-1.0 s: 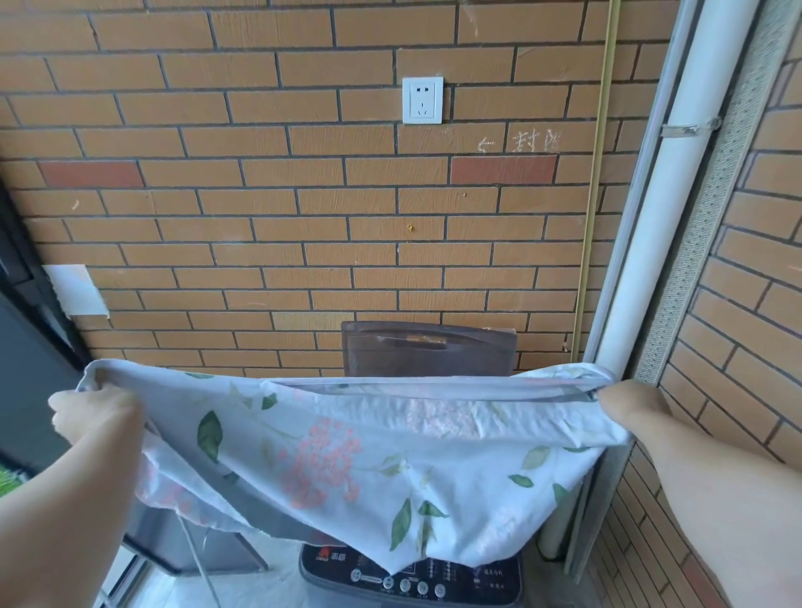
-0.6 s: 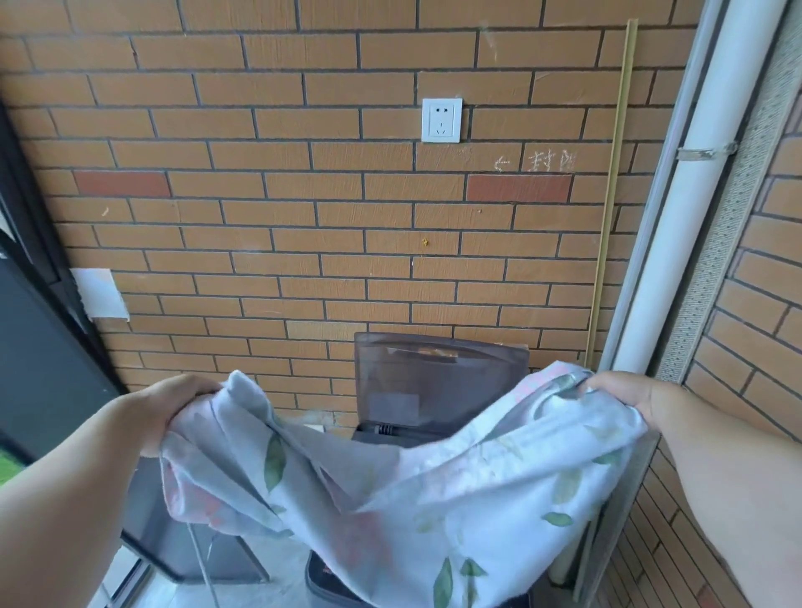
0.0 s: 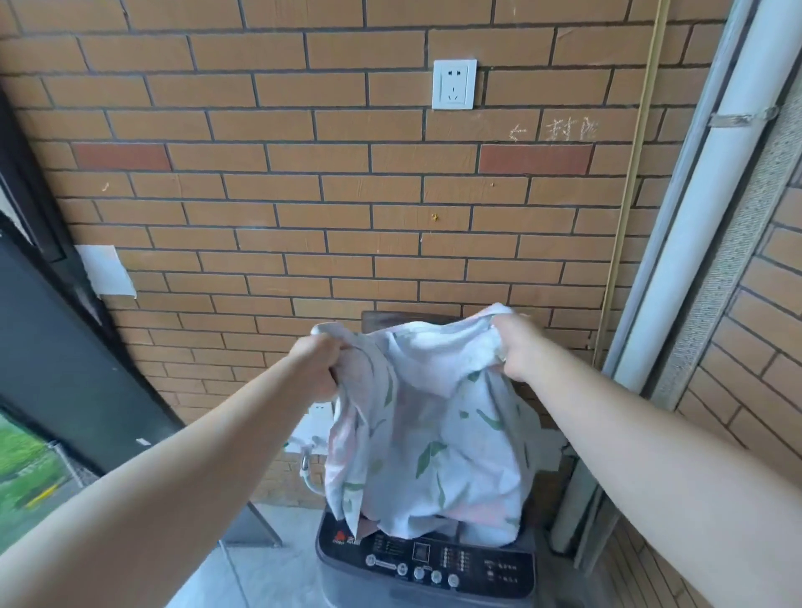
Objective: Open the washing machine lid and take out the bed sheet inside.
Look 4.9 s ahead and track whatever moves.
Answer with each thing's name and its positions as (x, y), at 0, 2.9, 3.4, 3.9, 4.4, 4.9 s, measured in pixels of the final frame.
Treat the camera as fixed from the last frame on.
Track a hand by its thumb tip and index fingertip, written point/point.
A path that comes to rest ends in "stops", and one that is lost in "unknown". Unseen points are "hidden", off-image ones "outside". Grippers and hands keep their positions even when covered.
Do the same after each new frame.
floral bed sheet: (429, 432) (382, 325) (392, 353) (401, 377) (379, 258) (306, 202)
left hand: (357, 349)/(356, 351) (495, 328)/(472, 337) unknown
right hand: (477, 321)/(478, 325) (419, 137)/(401, 126) unknown

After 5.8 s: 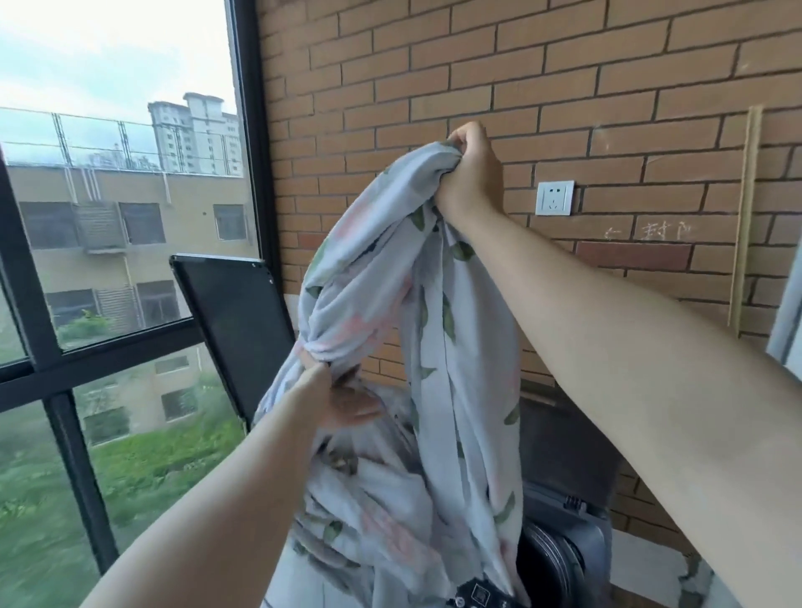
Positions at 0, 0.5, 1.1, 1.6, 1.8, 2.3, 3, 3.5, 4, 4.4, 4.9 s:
floral bed sheet: (407, 364) (345, 363) (262, 392) (351, 361) (362, 383) (296, 457) (336, 452) (399, 425) (397, 448) (385, 464) (385, 477)
translucent dark washing machine lid: (564, 445) (564, 445) (564, 445) (564, 445) (564, 445) (564, 445) (564, 445) (539, 421) (534, 426) (514, 436) (537, 471)
left hand: (329, 350)/(367, 381) (387, 420)/(311, 340) (316, 425)/(244, 427) (274, 291)/(235, 247) (276, 228)/(251, 190) (189, 290)/(191, 276) (291, 355)/(271, 339) (349, 364)/(332, 354) (351, 380)/(339, 379) (329, 386)/(308, 371) (327, 407)/(312, 395)
right hand: (457, 163)/(448, 156) (329, 19)/(317, 23) (303, 103)/(271, 79) (597, 233)/(583, 236) (513, 387)/(493, 414) (441, 470)/(435, 493) (522, 454)/(519, 460) (540, 400)/(537, 379) (545, 406)/(541, 387) (532, 431)/(525, 420) (503, 508)/(497, 495)

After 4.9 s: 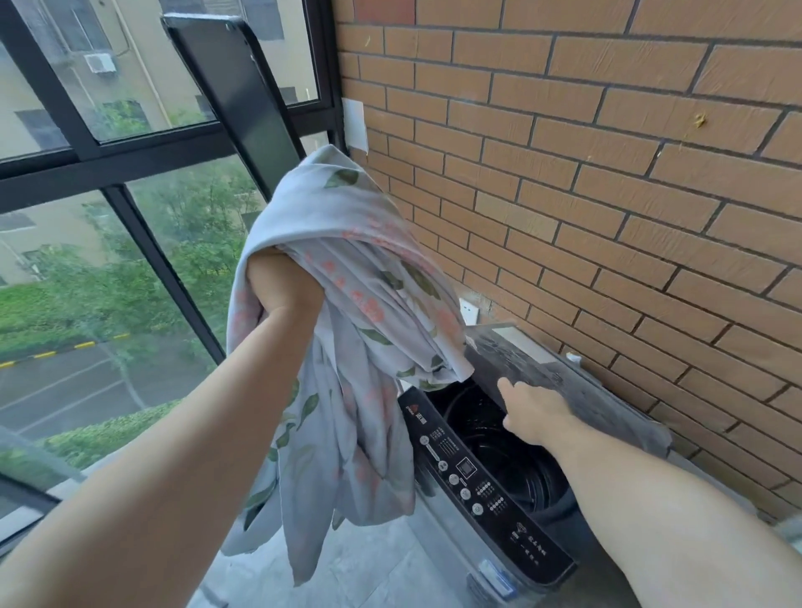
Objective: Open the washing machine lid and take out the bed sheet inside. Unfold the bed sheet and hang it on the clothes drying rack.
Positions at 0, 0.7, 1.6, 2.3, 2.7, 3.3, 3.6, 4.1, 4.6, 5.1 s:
floral bed sheet: (348, 351) (344, 346) (219, 344) outside hidden hidden hidden hidden hidden hidden
translucent dark washing machine lid: (570, 389) (557, 405) (505, 396) hidden hidden hidden hidden hidden hidden hidden
left hand: (277, 255)/(267, 234) (276, 262)/(271, 247) (110, 230)/(116, 223) unknown
right hand: (510, 412)/(509, 396) (494, 455)/(486, 447) (246, 385)/(253, 377) outside unknown

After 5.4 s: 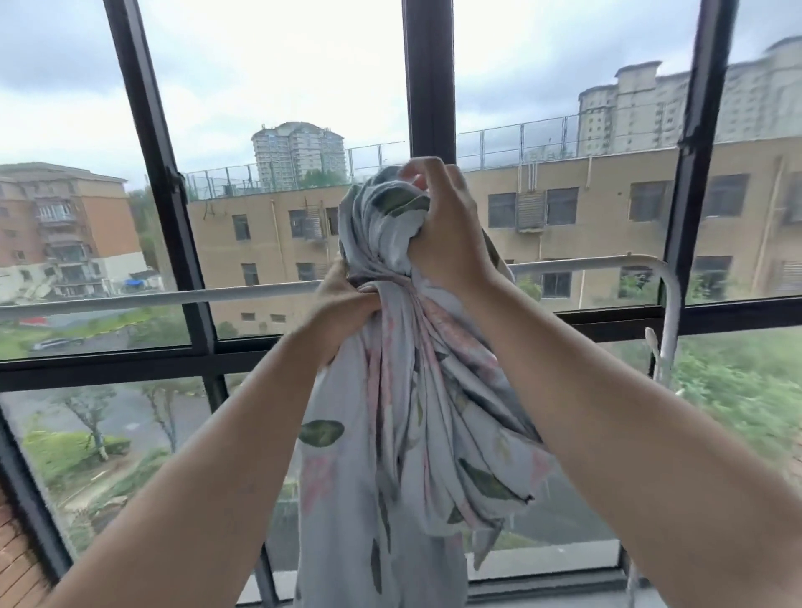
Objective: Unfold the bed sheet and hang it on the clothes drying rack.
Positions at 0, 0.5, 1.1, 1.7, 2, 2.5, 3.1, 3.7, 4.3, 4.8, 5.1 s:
floral bed sheet: (407, 395) (400, 416) (435, 424) (496, 357) (455, 303) (418, 379) (445, 390) (436, 371) (452, 390) (445, 410) (431, 414)
left hand: (384, 291)/(369, 256) (353, 317)/(370, 307) (382, 305)/(399, 291) (396, 308)/(409, 307) (383, 313)/(392, 312) (363, 313)/(374, 312) (378, 310)/(386, 301) (369, 307)/(382, 287) (376, 299)/(384, 280) (371, 299)/(378, 276) (377, 306)/(383, 270)
right hand: (408, 224)/(403, 178) (443, 313)/(438, 253) (481, 366)/(496, 361) (561, 143)/(567, 153) (423, 127)/(423, 119) (441, 242)/(437, 252) (525, 234)/(571, 262) (481, 189)/(472, 180) (501, 244)/(537, 259) (462, 281)/(460, 297) (395, 274)/(401, 290)

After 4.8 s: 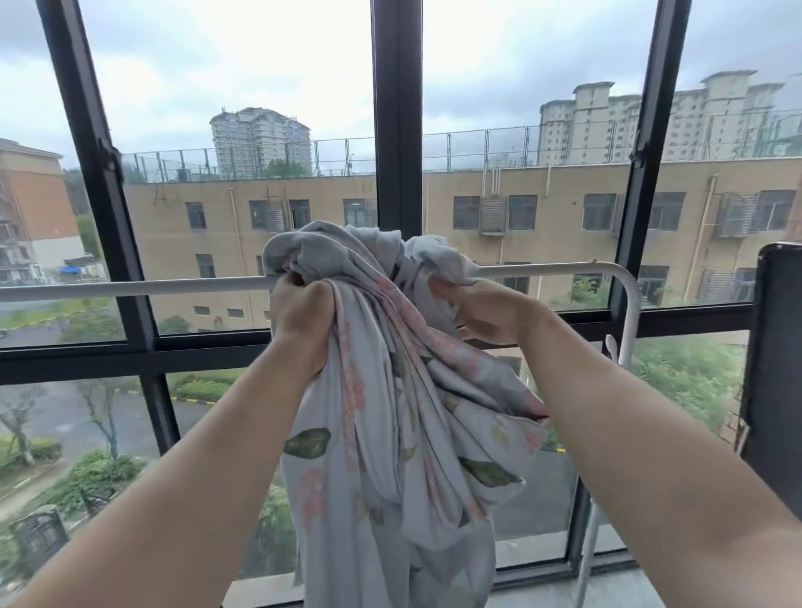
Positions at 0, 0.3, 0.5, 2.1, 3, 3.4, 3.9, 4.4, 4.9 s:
floral bed sheet: (401, 414) (385, 419) (375, 413) (349, 375) (354, 408) (359, 419) (356, 428) (352, 433) (376, 401)
left hand: (324, 295)/(332, 269) (330, 303)/(337, 264) (328, 294)/(330, 249) (209, 294)/(230, 292) (312, 313)/(314, 328) (278, 274)/(320, 281) (295, 304)/(269, 276) (287, 251)/(283, 266) (213, 248)/(229, 260)
right hand: (422, 278)/(419, 295) (350, 268)/(357, 285) (357, 265)/(375, 259) (401, 152)/(379, 178) (418, 265)/(426, 294) (371, 238)/(373, 258) (383, 258)/(405, 253) (384, 252)/(388, 275) (503, 197)/(492, 210)

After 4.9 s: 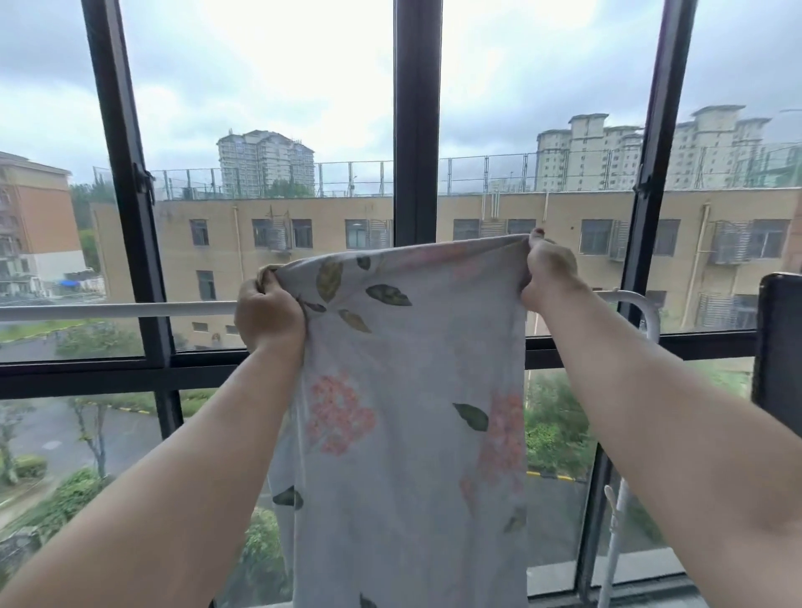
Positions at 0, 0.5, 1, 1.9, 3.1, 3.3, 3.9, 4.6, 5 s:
floral bed sheet: (407, 420) (420, 430) (429, 437) (416, 432) (391, 429) (389, 417) (309, 416) (248, 452) (184, 434)
left hand: (258, 272)/(269, 282) (461, 287)/(461, 280) (493, 294)/(488, 295) (383, 252)/(384, 260) (356, 254)/(357, 279) (346, 271)/(346, 283) (167, 284)/(177, 287) (81, 333)/(98, 353) outside
right hand: (527, 228)/(517, 240) (485, 265)/(477, 272) (511, 273)/(498, 280) (424, 277)/(419, 279) (421, 287)/(419, 290) (399, 242)/(392, 248) (235, 224)/(215, 225) (175, 310)/(181, 324) (76, 259)/(79, 273)

